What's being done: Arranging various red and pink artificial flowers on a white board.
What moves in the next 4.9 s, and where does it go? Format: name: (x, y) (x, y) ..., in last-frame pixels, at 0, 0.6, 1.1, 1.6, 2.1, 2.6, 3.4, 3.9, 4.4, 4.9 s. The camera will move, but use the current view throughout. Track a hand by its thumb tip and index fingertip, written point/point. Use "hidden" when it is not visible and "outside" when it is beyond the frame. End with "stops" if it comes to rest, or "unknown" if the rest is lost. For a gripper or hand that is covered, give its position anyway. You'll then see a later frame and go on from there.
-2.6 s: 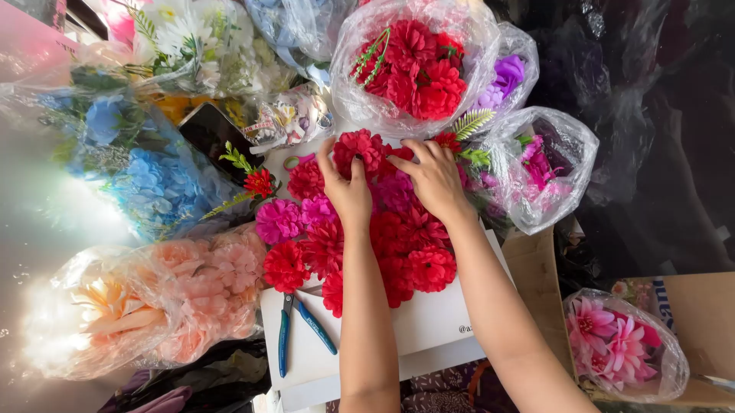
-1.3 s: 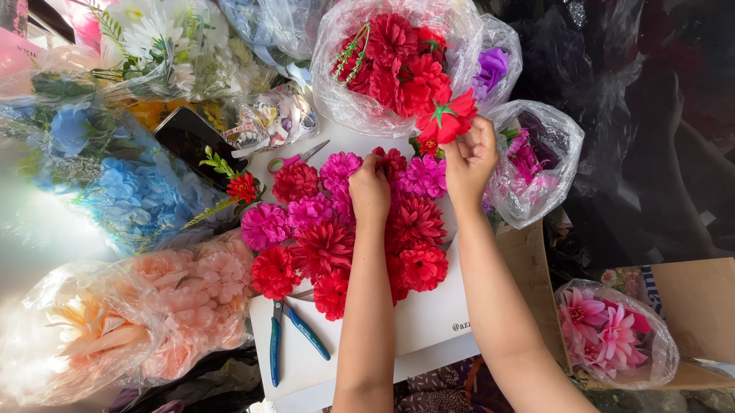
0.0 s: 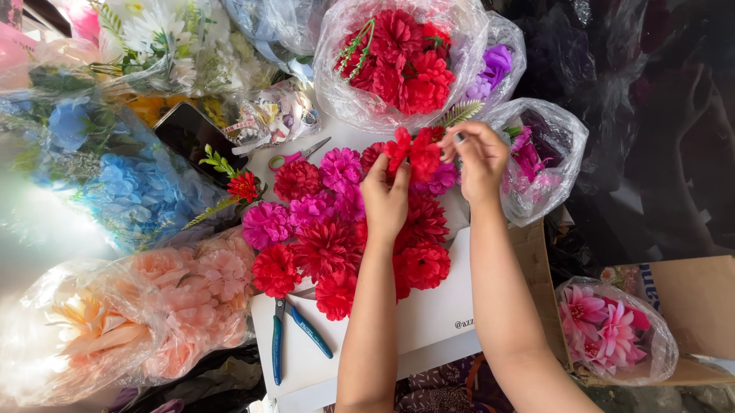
bright red flower head: (413, 154) (459, 212) (458, 209) (455, 210) (461, 211) (461, 211) (452, 217) (449, 219) stops
left hand: (406, 163)/(407, 153) (446, 215)/(450, 212) (443, 213)/(444, 204) (438, 211)/(438, 204) (451, 208)/(452, 205) (440, 190)/(439, 188) (434, 230)/(428, 206) (417, 230)/(417, 224) (406, 233)/(412, 230) (397, 183)/(401, 174)
right hand: (456, 134)/(449, 130) (548, 118)/(537, 116) (544, 119)/(534, 116) (543, 118)/(533, 116) (541, 118)/(530, 117) (512, 116)/(511, 113) (449, 208)/(451, 197) (456, 220)/(457, 198) (457, 219)/(456, 200) (441, 202)/(455, 190)

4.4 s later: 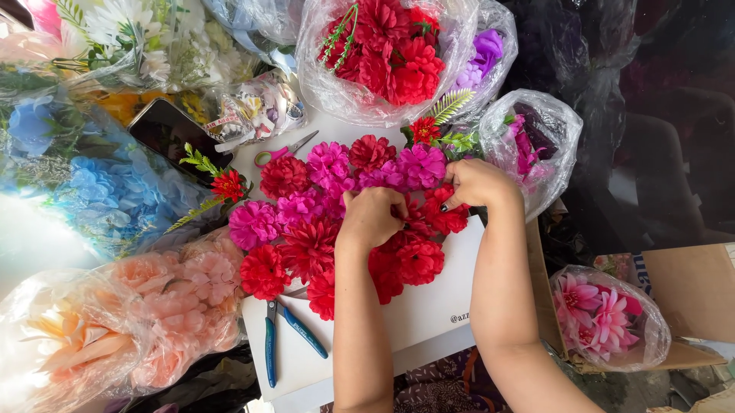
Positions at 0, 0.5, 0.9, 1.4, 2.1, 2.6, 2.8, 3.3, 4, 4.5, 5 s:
bright red flower head: (446, 210) (433, 223) stops
dark red carnation head: (371, 154) (371, 154) (371, 154) (371, 154) (369, 148) (362, 140) (373, 147) (365, 143) (372, 149) stops
left hand: (399, 225)/(404, 221) (389, 174)/(392, 165) (383, 179)/(390, 175) (375, 179)/(370, 178) (364, 164)/(366, 156) (353, 157)/(352, 148) (368, 163)/(369, 156) (357, 157)/(358, 149) (333, 170)/(329, 158) (336, 170)/(337, 165) (334, 168)/(335, 162)
right hand: (450, 208)/(449, 189) (434, 192)/(448, 179) (432, 179)/(422, 163) (435, 166)/(439, 167) (411, 153)/(398, 150) (406, 147)/(396, 146) (407, 148)/(398, 146) (409, 150)/(396, 147) (403, 156)/(385, 152) (385, 169)/(374, 163) (386, 170)/(372, 163)

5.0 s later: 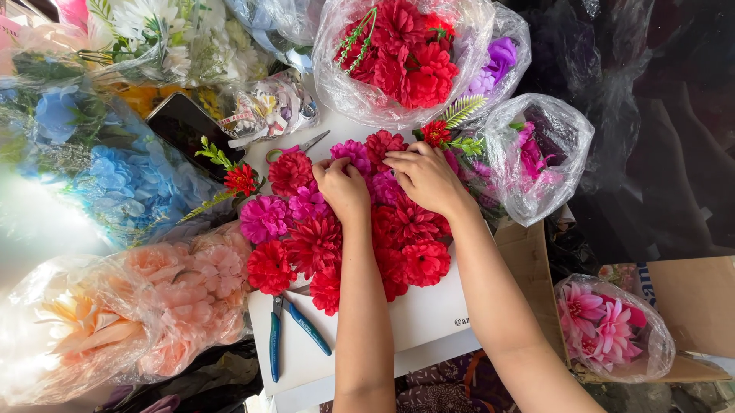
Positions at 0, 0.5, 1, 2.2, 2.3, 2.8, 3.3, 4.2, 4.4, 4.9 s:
left hand: (346, 168)/(347, 162) (324, 174)/(324, 160) (324, 185)/(322, 165) (287, 170)/(279, 166) (284, 166)/(277, 162) (296, 174)/(293, 168) (304, 183)/(299, 173) (296, 173)/(277, 159) (242, 182)/(241, 166) (201, 188)/(196, 173)
right hand: (398, 171)/(384, 164) (415, 155)/(391, 150) (387, 178)/(371, 166) (387, 178)/(370, 170) (387, 178)/(370, 170) (387, 179)/(371, 172) (388, 180)/(371, 172) (397, 173)/(374, 167) (406, 160)/(381, 161) (408, 151)/(387, 160)

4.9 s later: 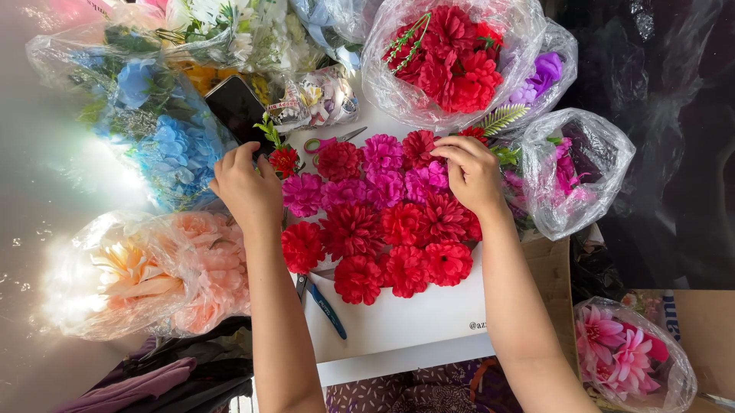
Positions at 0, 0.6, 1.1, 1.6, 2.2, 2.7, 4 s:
small red flower sprig with green leaves: (284, 161) (291, 163) (288, 165) (292, 171) (293, 168) (283, 152) (298, 153)
left hand: (257, 161)/(255, 146) (302, 172)/(287, 168) (286, 160)/(268, 159) (296, 167)/(282, 171) (304, 166)/(291, 166) (289, 141)/(286, 151) (294, 148)/(294, 163)
right hand: (453, 150)/(432, 156) (451, 153)/(429, 157) (450, 154)/(428, 159) (450, 154)/(428, 159) (447, 156)/(427, 160) (447, 156)/(427, 159) (432, 176)/(416, 177)

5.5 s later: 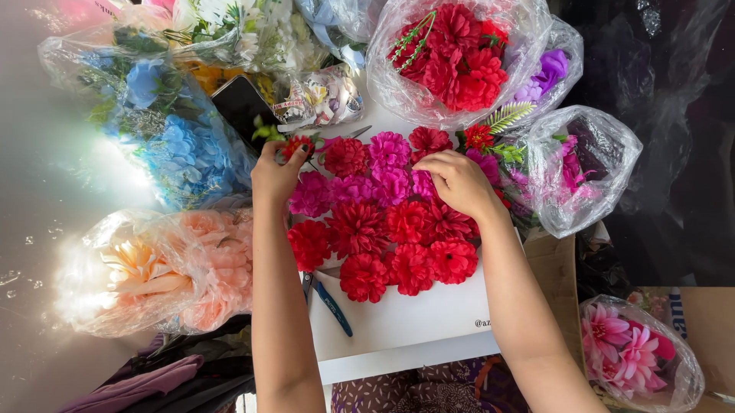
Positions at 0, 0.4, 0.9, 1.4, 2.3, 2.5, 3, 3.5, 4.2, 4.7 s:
small red flower sprig with green leaves: (297, 149) (314, 143) (320, 153) (305, 159) (300, 158) (294, 159) (300, 158) (305, 152) (319, 154) (315, 159)
left hand: (302, 146)/(283, 147) (303, 140)/(301, 154) (322, 147)/(314, 150) (313, 157)/(305, 157) (283, 133)/(279, 145) (280, 141)/(272, 143) (305, 157)/(294, 160) (312, 143)/(298, 146) (324, 152)/(313, 151) (295, 142)/(276, 137)
right hand: (433, 169)/(415, 169) (434, 170)/(414, 169) (436, 171)/(419, 169) (435, 171)/(419, 168) (437, 165)/(421, 165) (440, 159)/(424, 160) stops

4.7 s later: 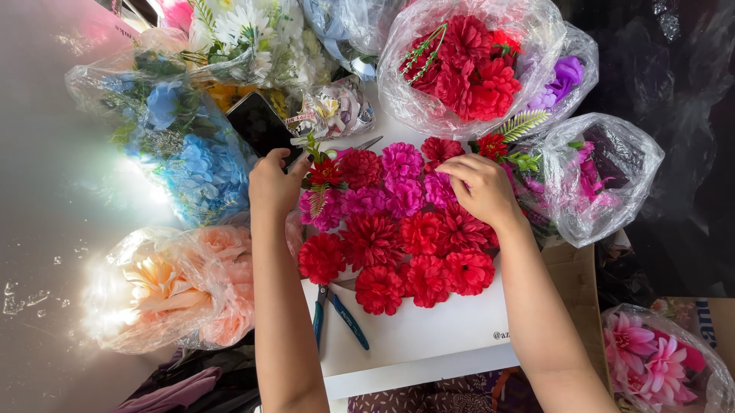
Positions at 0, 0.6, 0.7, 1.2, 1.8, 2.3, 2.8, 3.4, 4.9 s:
small red flower sprig with green leaves: (325, 173) (320, 173) (320, 173) (320, 173) (311, 159) (314, 182) (294, 178) (296, 175) (310, 176)
left hand: (305, 158)/(287, 153) (347, 208)/(341, 192) (338, 215)/(338, 201) (328, 219)/(327, 219) (300, 163)/(302, 156) (316, 183)/(319, 172) (289, 189)/(299, 156) (295, 182)/(298, 178) (326, 172)/(316, 176)

